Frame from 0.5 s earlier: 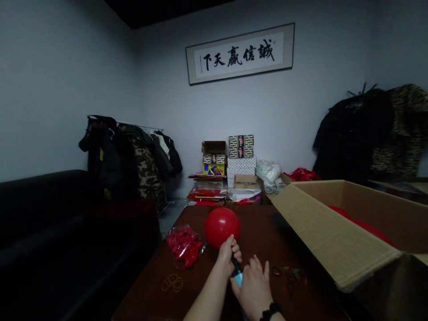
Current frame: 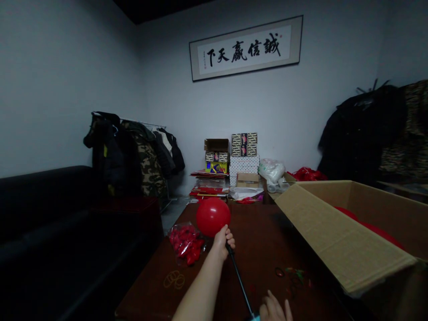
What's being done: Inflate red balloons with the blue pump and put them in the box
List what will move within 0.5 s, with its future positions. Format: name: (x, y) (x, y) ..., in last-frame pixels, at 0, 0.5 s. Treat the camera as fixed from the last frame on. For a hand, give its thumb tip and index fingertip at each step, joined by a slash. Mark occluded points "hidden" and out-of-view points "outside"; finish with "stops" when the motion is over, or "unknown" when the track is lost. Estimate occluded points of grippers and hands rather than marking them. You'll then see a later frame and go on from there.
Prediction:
left hand: (228, 225)/(227, 233) (234, 234)/(234, 244)

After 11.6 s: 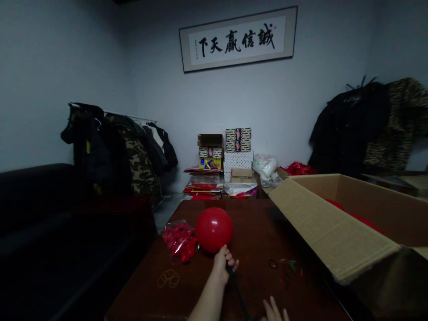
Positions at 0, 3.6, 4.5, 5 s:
blue and black hand pump: (241, 301) (228, 293) (231, 303) (233, 307)
left hand: (225, 245)/(225, 254) (222, 252)/(221, 262) (222, 256)/(223, 266) (223, 256)/(222, 266)

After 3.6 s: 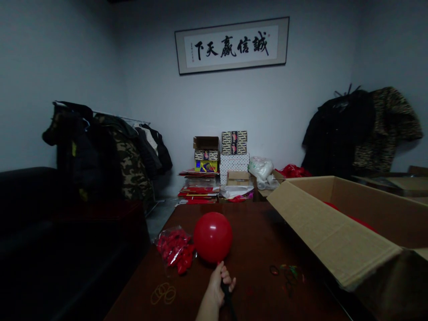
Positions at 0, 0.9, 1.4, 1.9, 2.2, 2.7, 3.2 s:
blue and black hand pump: (231, 307) (234, 318) outside outside (232, 313) outside outside

